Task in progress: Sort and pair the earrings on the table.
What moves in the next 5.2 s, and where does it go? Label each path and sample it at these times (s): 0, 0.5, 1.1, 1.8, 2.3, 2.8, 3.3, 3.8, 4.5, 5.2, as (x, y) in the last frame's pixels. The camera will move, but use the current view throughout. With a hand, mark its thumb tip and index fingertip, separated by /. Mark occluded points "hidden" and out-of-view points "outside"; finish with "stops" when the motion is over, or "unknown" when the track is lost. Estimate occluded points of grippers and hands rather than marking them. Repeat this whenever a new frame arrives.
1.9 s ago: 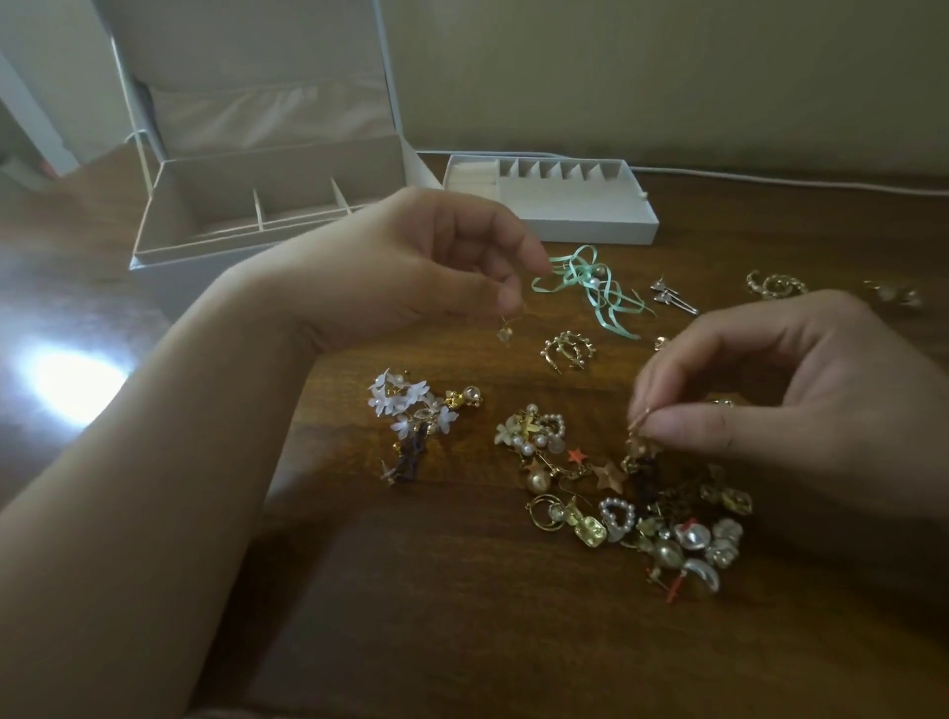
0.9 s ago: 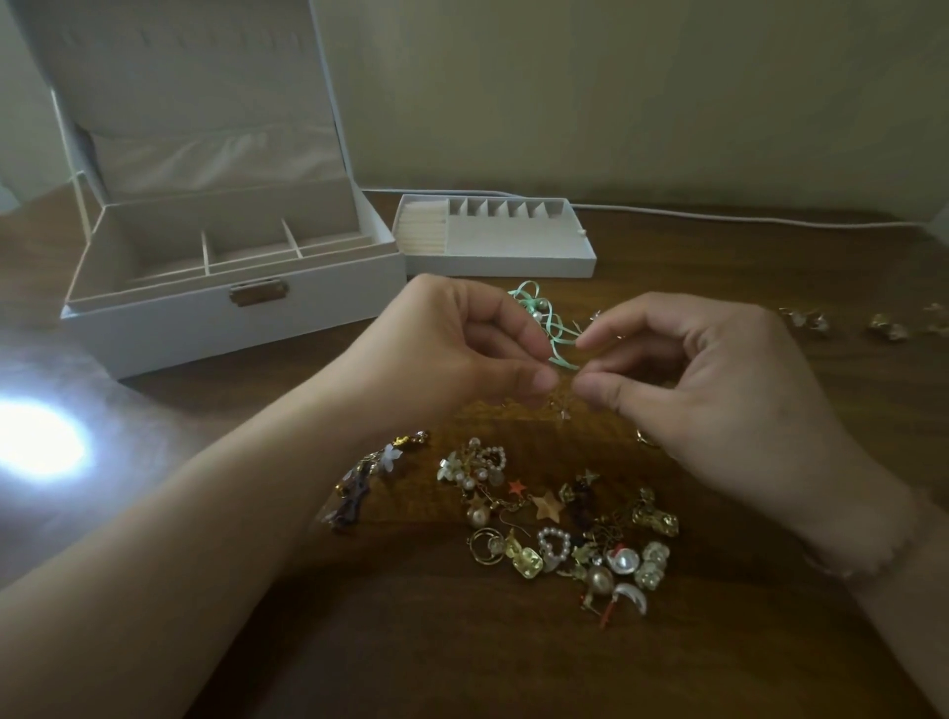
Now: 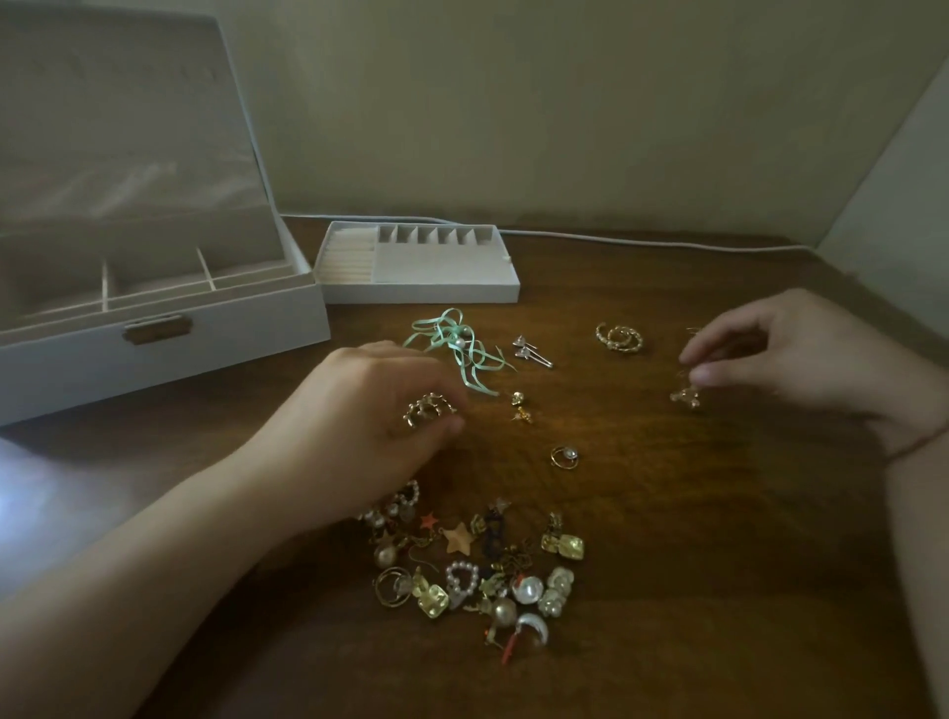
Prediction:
small crystal drop earring: (679, 396) (625, 388) hidden hidden hidden hidden hidden hidden (622, 390) (622, 390)
small crystal drop earring: (692, 399) (640, 391) hidden hidden hidden hidden hidden hidden (636, 399) (636, 399)
yellow gem earring: (430, 597) (430, 597) (430, 597) (430, 597) (440, 612) (487, 452) (474, 425) (490, 425) (711, 370) (688, 380)
yellow gem earring: (565, 546) (565, 546) (565, 546) (565, 546) (551, 551) (497, 522) (502, 534) (497, 427) (720, 368) (703, 383)
gold hoop earring with stone: (564, 457) (564, 457) (567, 473) (567, 493) (567, 508) stops
left hand: (465, 419)/(476, 406) (443, 417)/(452, 410) (420, 522)/(446, 499) outside/(329, 615) (431, 639)/(440, 610) (486, 460)/(484, 452) (470, 435)/(472, 423) (482, 437)/(478, 425) (482, 462)/(520, 447) (431, 510)/(464, 509)
right hand: (689, 381)/(679, 364) (624, 369)/(615, 363) (559, 487)/(531, 472) (571, 586)/(549, 571) (563, 585)/(525, 554) (502, 475)/(506, 481) (500, 559)/(480, 520) (501, 425)/(490, 422) (717, 356)/(713, 363) (561, 515)/(526, 478)

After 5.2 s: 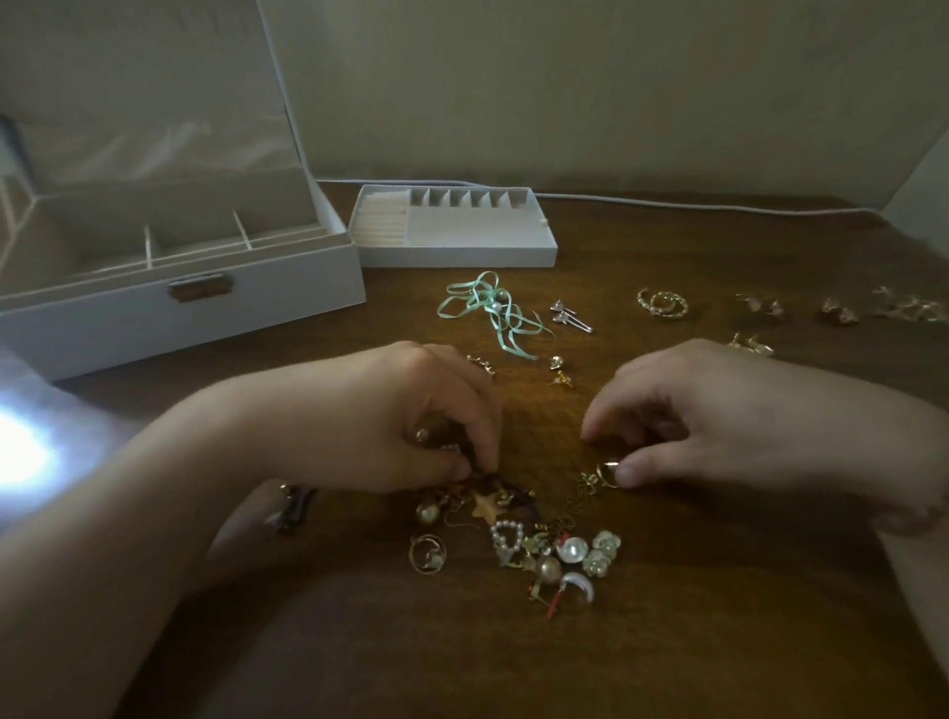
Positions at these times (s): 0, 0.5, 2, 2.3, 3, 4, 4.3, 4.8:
gold hoop earring with stone: (609, 473) (596, 410) hidden hidden (768, 253) (798, 359) (798, 359) hidden
gold hoop earring with stone: (427, 554) (427, 554) (427, 554) (424, 555) (755, 258) (803, 362) (803, 362) hidden
orange star dangle earrings: (477, 504) (477, 504) (477, 504) (477, 504) (477, 504) (477, 504) (477, 504) (437, 490)
flower and pearl cluster earring: (409, 464) (409, 464) (409, 464) (380, 455) (363, 439) (294, 464) stops
left hand: (470, 469)/(503, 469) (346, 379)/(394, 374) (389, 466)/(446, 410) (392, 492)/(429, 471) (375, 498)/(441, 468) (359, 461)/(411, 453) (363, 459)/(409, 450) (382, 485)/(401, 437)
right hand: (603, 478)/(567, 441) (590, 427)/(569, 390) unknown

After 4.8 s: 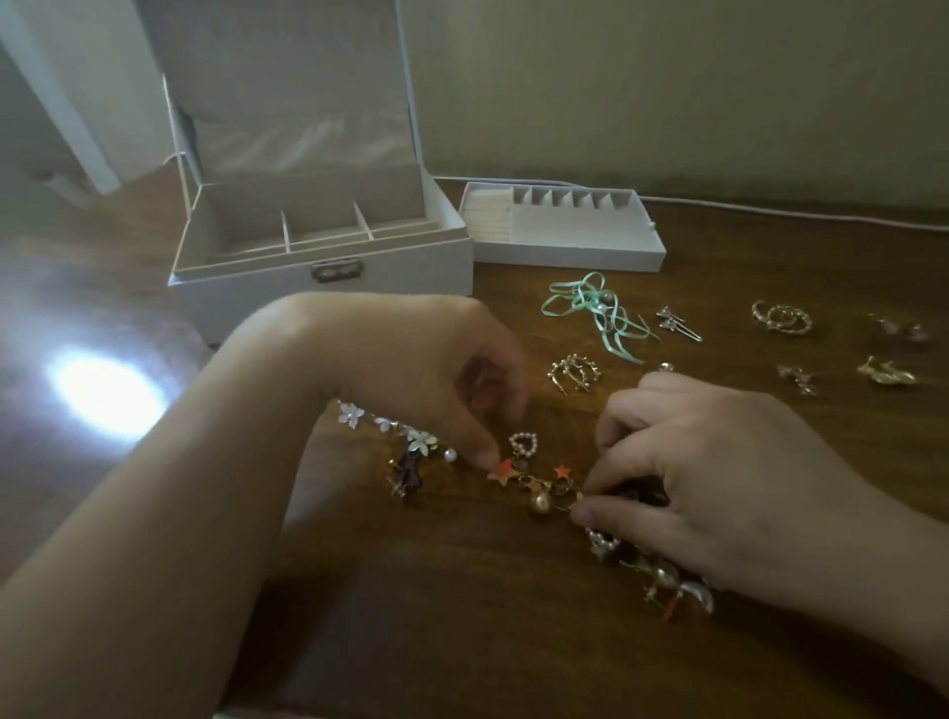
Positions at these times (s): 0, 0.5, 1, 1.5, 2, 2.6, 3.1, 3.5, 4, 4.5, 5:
orange star dangle earrings: (540, 482) (543, 486) (529, 477) (554, 364) (574, 351) (580, 379) (565, 390) (573, 403) (573, 412) (572, 393) (602, 353)
pearl heart earring: (523, 443) (523, 443) (523, 443) (538, 401) (565, 407) (577, 420) (544, 419) (553, 422) (546, 418) (541, 417) (585, 397)
left hand: (504, 469)/(520, 425) (519, 489)/(524, 455) (502, 451)/(503, 434) (562, 355)/(578, 347) (555, 305)/(571, 303) (534, 369)/(564, 380) (534, 364)/(561, 372) (525, 377)/(555, 388) (526, 380)/(554, 396) (527, 361)/(540, 400) (583, 330)/(587, 371)
right hand: (555, 510)/(577, 514) (563, 521)/(541, 471) (564, 512)/(559, 486) (570, 438)/(579, 432) (593, 413)/(565, 406) (626, 364)/(617, 375) (629, 397)/(620, 409) (618, 413)/(611, 418) (623, 425)/(612, 424) (634, 392)/(635, 421) (682, 330)/(662, 372)

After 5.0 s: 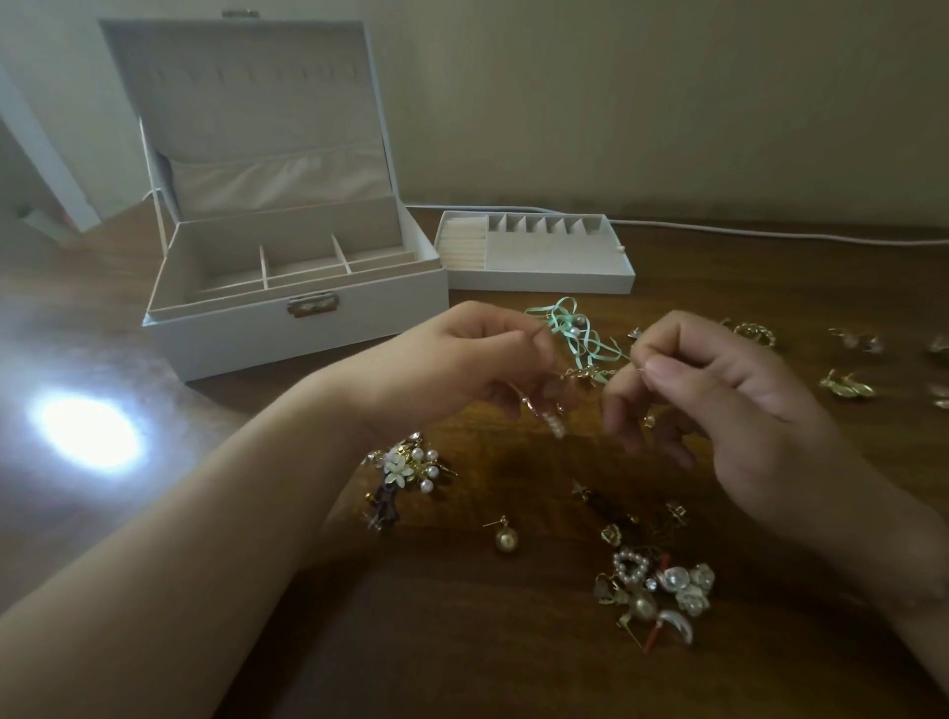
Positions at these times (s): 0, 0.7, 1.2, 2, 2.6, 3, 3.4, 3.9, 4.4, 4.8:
orange star dangle earrings: (571, 379) (580, 401) (603, 373) (523, 350) (602, 425) (624, 365) (690, 304) (609, 377) (614, 386) (616, 388)
pearl heart earring: (555, 424) (519, 405) (537, 398) (575, 444) (605, 479) (567, 452) (561, 414) (557, 414) stops
left hand: (550, 359)/(555, 399) (567, 360)/(548, 372) (559, 343)/(544, 358) (566, 317)/(546, 342) (516, 273)/(494, 297) (557, 360)/(569, 398) (584, 384)/(598, 423) (576, 394)/(597, 427) (578, 402)/(590, 433) (575, 391)/(573, 437)
right hand: (640, 359)/(625, 398) (592, 432)/(620, 448) (638, 399)/(636, 401) (618, 433)/(593, 445) (641, 400)/(619, 368) (680, 348)/(606, 331) (692, 312)/(637, 276) (627, 396)/(606, 376) (623, 409)/(612, 407) (639, 394)/(627, 412)

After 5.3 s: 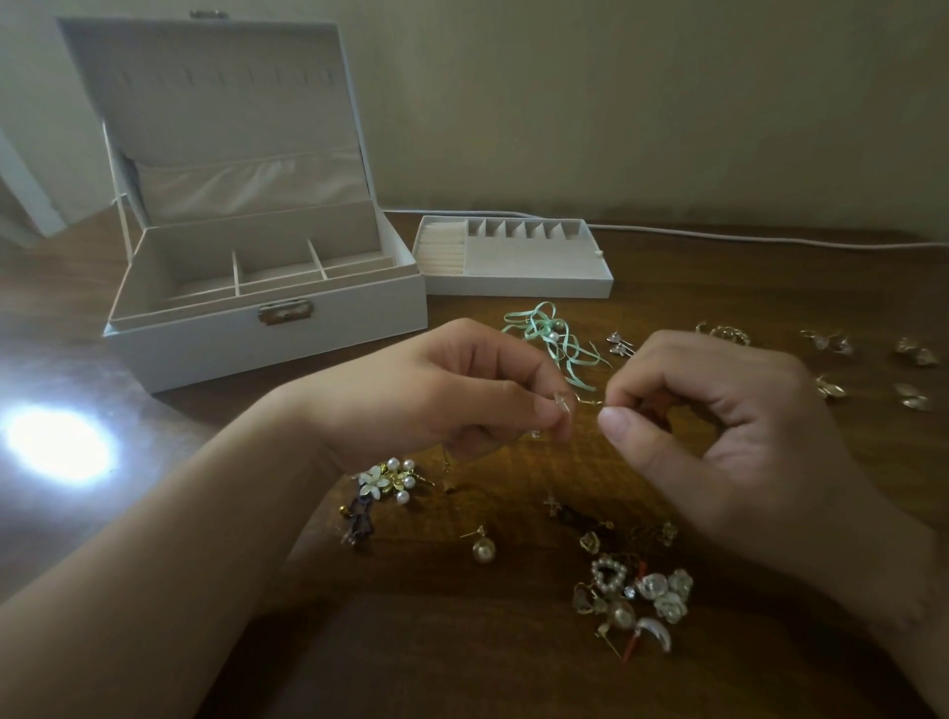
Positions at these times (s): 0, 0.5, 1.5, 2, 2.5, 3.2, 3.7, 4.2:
orange star dangle earrings: (590, 403) (589, 417) (557, 470) (541, 413) (621, 401) hidden hidden hidden
left hand: (549, 418)/(561, 449) (564, 437)/(574, 467) (478, 375)/(560, 334) (524, 403)/(588, 229) (559, 422)/(602, 275) (588, 398)/(582, 362) (442, 391)/(458, 388) (351, 446)/(396, 419)
right hand: (605, 406)/(609, 431) (598, 415)/(605, 441) (555, 437)/(543, 438) (556, 422)/(530, 336) (631, 362)/(638, 353) outside outside (595, 420)/(569, 392)

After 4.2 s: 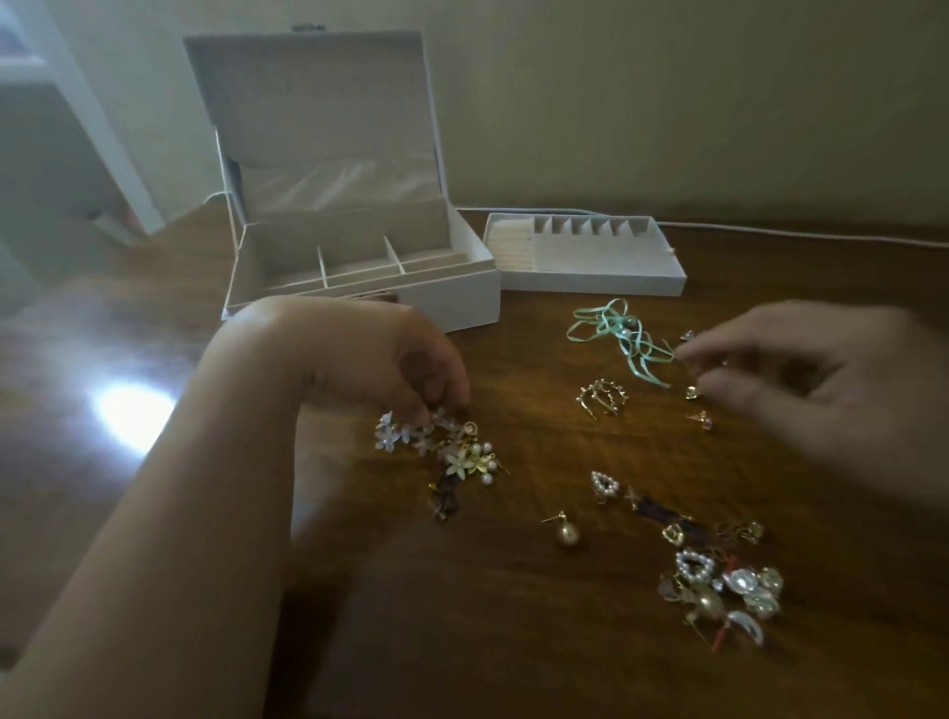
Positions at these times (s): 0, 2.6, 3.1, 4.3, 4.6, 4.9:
pearl heart earring: (694, 565) (626, 442) (648, 442) stops
gold pearl earring: (710, 605) (557, 583) stops
crescent moon earring: (746, 623) (604, 587) (612, 594) stops
round white disc earring: (741, 581) (632, 583) stops
white rose earring: (770, 580) (627, 555) (637, 560) stops
small gold dangle earring: (750, 532) (750, 532) (681, 519) (652, 451) (654, 453) (665, 456)
small gold heart earring: (673, 534) (673, 534) (673, 534) (580, 402) (603, 397) hidden
left hand: (436, 430)/(477, 406) (627, 567)/(657, 550) (582, 474)/(603, 468) (637, 449)/(643, 444) (655, 416)/(667, 413) (625, 356)/(635, 353)
right hand: (689, 413)/(661, 385) (623, 446)/(593, 426) (681, 524)/(663, 502) (677, 428)/(646, 433) (668, 392)/(603, 416) (768, 454)/(744, 448)

